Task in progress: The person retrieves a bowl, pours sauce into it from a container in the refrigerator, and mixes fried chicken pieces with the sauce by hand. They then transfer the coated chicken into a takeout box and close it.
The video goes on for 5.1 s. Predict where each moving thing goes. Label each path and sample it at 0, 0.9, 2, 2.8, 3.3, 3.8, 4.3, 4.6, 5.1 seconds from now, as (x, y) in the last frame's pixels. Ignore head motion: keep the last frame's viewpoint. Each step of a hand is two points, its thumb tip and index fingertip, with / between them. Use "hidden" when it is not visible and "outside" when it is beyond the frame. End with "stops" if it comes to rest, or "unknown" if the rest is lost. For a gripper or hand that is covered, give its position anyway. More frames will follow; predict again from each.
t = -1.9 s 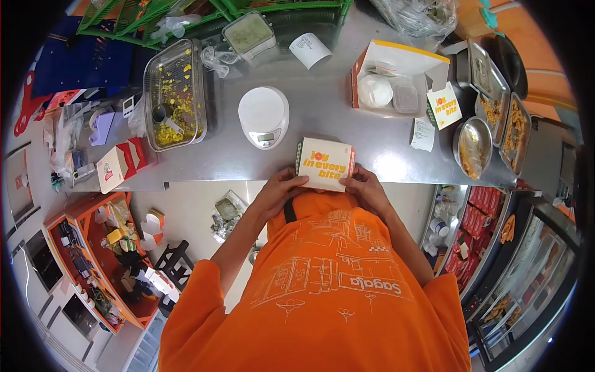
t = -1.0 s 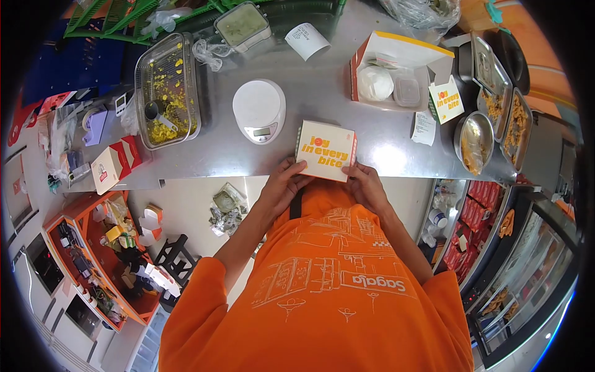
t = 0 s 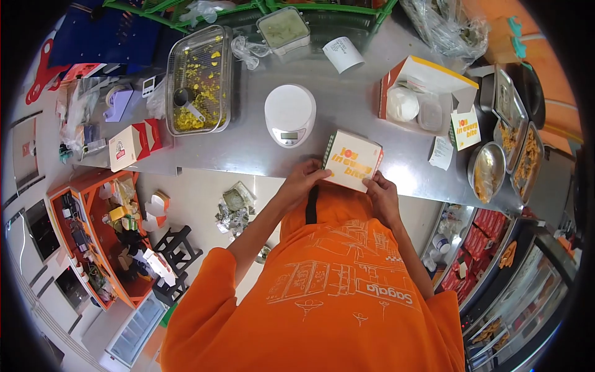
left hand: (328, 170)/(328, 167) (330, 175)/(331, 175) (326, 172)/(323, 165) (348, 170)/(339, 135) (350, 186)/(354, 146) (352, 186)/(359, 148) (351, 186)/(368, 146) (353, 186)/(368, 145) (357, 173)/(368, 140)
right hand: (365, 180)/(363, 176) (367, 175)/(361, 173) (360, 180)/(361, 180) (370, 166)/(381, 150) (369, 154)/(362, 155) (370, 154)/(368, 142) (367, 153)/(364, 142) (377, 154)/(370, 144) (397, 172)/(394, 161)

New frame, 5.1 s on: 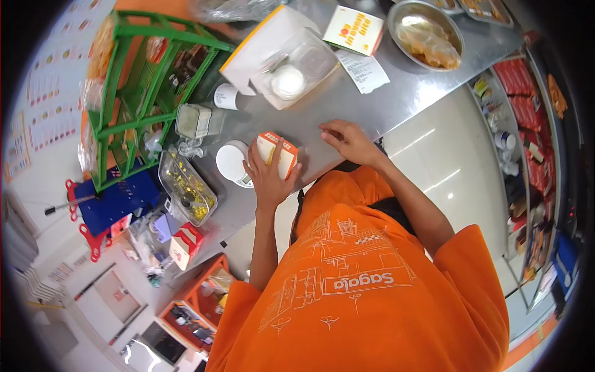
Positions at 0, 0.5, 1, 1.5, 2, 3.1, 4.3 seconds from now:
small cream takeout box with orange lettering: (277, 155) (307, 147) (310, 178) (284, 190) (269, 199) (302, 228) (221, 316)
white paper receipt: (363, 71) (363, 71) (363, 71) (363, 71) (363, 71) (356, 102) (218, 288)
left hand: (299, 166)/(278, 139) (272, 156)/(267, 145) (297, 183)/(292, 163) (275, 181)/(279, 172) (270, 185)/(276, 176) (297, 223)/(305, 214) (232, 309)/(235, 301)
right hand: (323, 137)/(321, 129) (288, 181)/(288, 138) (308, 199)/(293, 179) (289, 186)/(282, 172) (286, 180)/(284, 173) (376, 148)/(363, 119) (215, 293)/(210, 297)

